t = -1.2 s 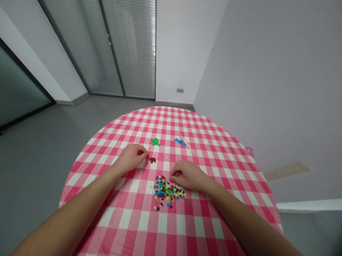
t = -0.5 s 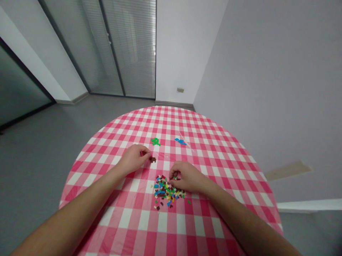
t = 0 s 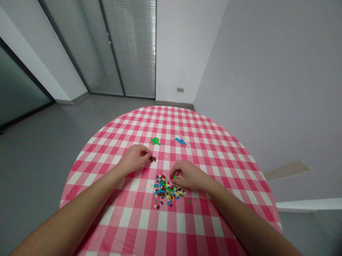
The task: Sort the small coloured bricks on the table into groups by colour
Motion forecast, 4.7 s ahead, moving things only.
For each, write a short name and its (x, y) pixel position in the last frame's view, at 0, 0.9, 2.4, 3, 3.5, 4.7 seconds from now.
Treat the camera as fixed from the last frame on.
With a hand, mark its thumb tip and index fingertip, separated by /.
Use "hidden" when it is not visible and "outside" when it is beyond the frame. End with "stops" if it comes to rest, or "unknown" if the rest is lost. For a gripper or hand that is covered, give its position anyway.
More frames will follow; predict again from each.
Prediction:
small brown brick: (171, 179) (169, 172) (169, 172) (169, 169) (168, 171) (166, 170)
right hand: (175, 181)/(171, 180) (174, 173)/(170, 173) (175, 172)/(169, 175) (173, 171)/(170, 173) (172, 173)/(168, 174) (170, 171)/(167, 172)

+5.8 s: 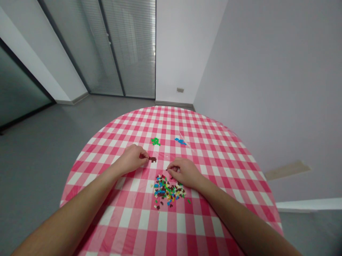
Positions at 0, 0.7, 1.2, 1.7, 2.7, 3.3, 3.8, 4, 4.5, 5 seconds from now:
small brown brick: (167, 169) (166, 164) (166, 166) (166, 168) (145, 162) (148, 160) (149, 159) stops
small blue brick: hidden hidden hidden hidden hidden (180, 179) (189, 156) (192, 150) (189, 150) (187, 150)
left hand: (146, 158)/(148, 163) (164, 164)/(166, 166) (166, 167)/(166, 168) (167, 169)/(166, 168) (143, 163)/(144, 167) (147, 161)/(146, 164) (149, 159)/(146, 163) stops
right hand: (171, 171)/(168, 172) (168, 165)/(167, 166) (168, 166)/(166, 167) (167, 168)/(166, 171) (188, 183)/(184, 187) (187, 180)/(181, 183) (191, 157)/(189, 159) (194, 151)/(193, 154) (192, 151)/(190, 154) (188, 151)/(188, 154)

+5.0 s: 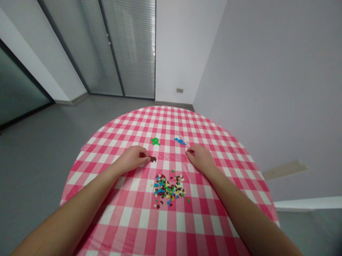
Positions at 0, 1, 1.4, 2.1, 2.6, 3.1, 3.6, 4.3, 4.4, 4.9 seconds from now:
small blue brick: (186, 150) (184, 144) (183, 143) (184, 143) (184, 143) (184, 143) hidden hidden hidden hidden
small blue brick: hidden hidden hidden (157, 185) (158, 185) (159, 164) (167, 167) (187, 149) (187, 149) (184, 145)
left hand: (149, 158)/(147, 161) (150, 157)/(148, 161) (151, 158)/(150, 162) (156, 182)/(156, 189) (159, 186)/(157, 190) (158, 162)/(159, 165) (165, 165)/(164, 170) (163, 166)/(161, 173) stops
right hand: (188, 151)/(188, 153) (187, 151)/(183, 149) (187, 152)/(181, 148) (176, 169)/(172, 169) (176, 167)/(173, 167) (175, 164)/(172, 164) (169, 169)/(166, 168) (190, 150)/(188, 149) (189, 150)/(187, 150) (189, 150)/(184, 146)

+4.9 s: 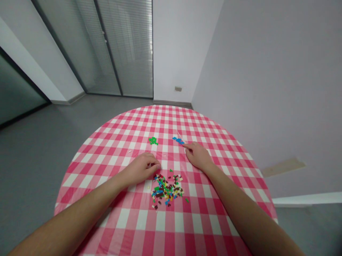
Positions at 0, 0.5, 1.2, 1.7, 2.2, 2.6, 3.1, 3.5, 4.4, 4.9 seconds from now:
small blue brick: hidden hidden hidden hidden (158, 180) (162, 167) (164, 168) (178, 152) (184, 144) (183, 143)
left hand: (160, 166)/(160, 172) (155, 176)/(157, 181) (159, 181)/(158, 184) (159, 182)/(158, 185) (160, 182)/(159, 184) (160, 166)/(162, 168) (163, 169)/(160, 170) (160, 166)/(163, 167) (157, 166)/(160, 167) (158, 178)/(160, 181)
right hand: (187, 149)/(182, 145) (188, 149)/(183, 143) (188, 150)/(183, 143) (188, 150)/(183, 143) (188, 150)/(183, 144) (179, 153)/(177, 153) (166, 170)/(164, 171) (180, 154)/(178, 153) (188, 148)/(184, 146) (189, 148)/(184, 144)

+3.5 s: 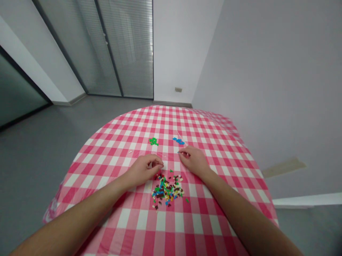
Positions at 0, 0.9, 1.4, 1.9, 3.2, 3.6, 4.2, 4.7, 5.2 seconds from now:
small blue brick: (178, 152) (184, 144) (183, 143) (183, 143) hidden hidden hidden hidden hidden
small blue brick: hidden hidden hidden (162, 178) (161, 171) (164, 167) stops
left hand: (160, 166)/(163, 168) (157, 166)/(161, 168) (158, 178)/(160, 181) (162, 179)/(163, 182) (158, 170)/(161, 171) (161, 166)/(163, 168) (161, 165)/(164, 167) (162, 167)/(164, 168) (162, 169)/(163, 169)
right hand: (181, 154)/(178, 154) (188, 149)/(184, 147) (189, 149)/(185, 145) (189, 149)/(185, 144) (181, 151)/(181, 151) (166, 170)/(167, 169) stops

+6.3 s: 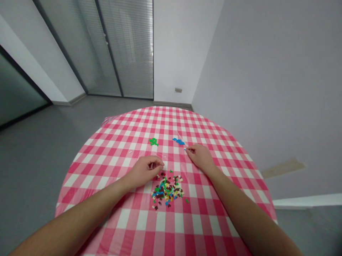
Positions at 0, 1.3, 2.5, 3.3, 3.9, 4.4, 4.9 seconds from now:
left hand: (162, 167)/(164, 169) (161, 167)/(163, 169) (160, 167)/(163, 169) (160, 167)/(163, 169) (157, 181)/(162, 186) (158, 184)/(162, 188) (159, 186)/(160, 190)

